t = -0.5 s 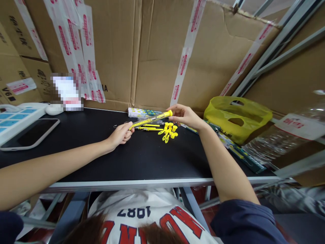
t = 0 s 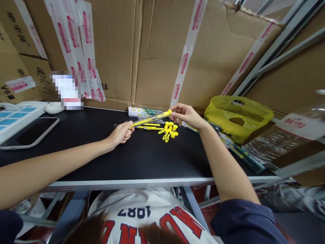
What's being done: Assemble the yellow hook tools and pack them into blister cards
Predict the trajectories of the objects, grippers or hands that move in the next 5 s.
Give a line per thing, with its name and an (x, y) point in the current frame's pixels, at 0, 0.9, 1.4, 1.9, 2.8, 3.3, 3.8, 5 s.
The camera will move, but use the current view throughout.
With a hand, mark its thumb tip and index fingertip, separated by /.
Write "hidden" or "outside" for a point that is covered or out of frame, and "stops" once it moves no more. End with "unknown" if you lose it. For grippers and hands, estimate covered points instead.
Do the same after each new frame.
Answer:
yellow hook tool: (150, 119) (151, 120) (153, 121) (151, 118) (148, 119) (142, 119) (139, 118) (139, 116)
left hand: (132, 122)/(133, 130) (133, 122)/(133, 130) (134, 122)/(133, 130) (132, 120)/(132, 129) (130, 120)/(131, 128) (126, 115)/(128, 124) (123, 114)/(125, 123) (121, 113)/(124, 122)
right hand: (170, 115)/(170, 112) (171, 110)/(173, 118) (169, 107)/(176, 122) (169, 110)/(171, 115) (168, 115)/(168, 111) (158, 121)/(161, 116) (156, 121)/(158, 114) (172, 136)/(174, 135)

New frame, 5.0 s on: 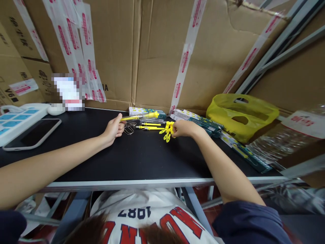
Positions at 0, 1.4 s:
small yellow plastic cap: (172, 127) (162, 117)
right hand: (174, 136)/(176, 135) (160, 121)/(164, 117)

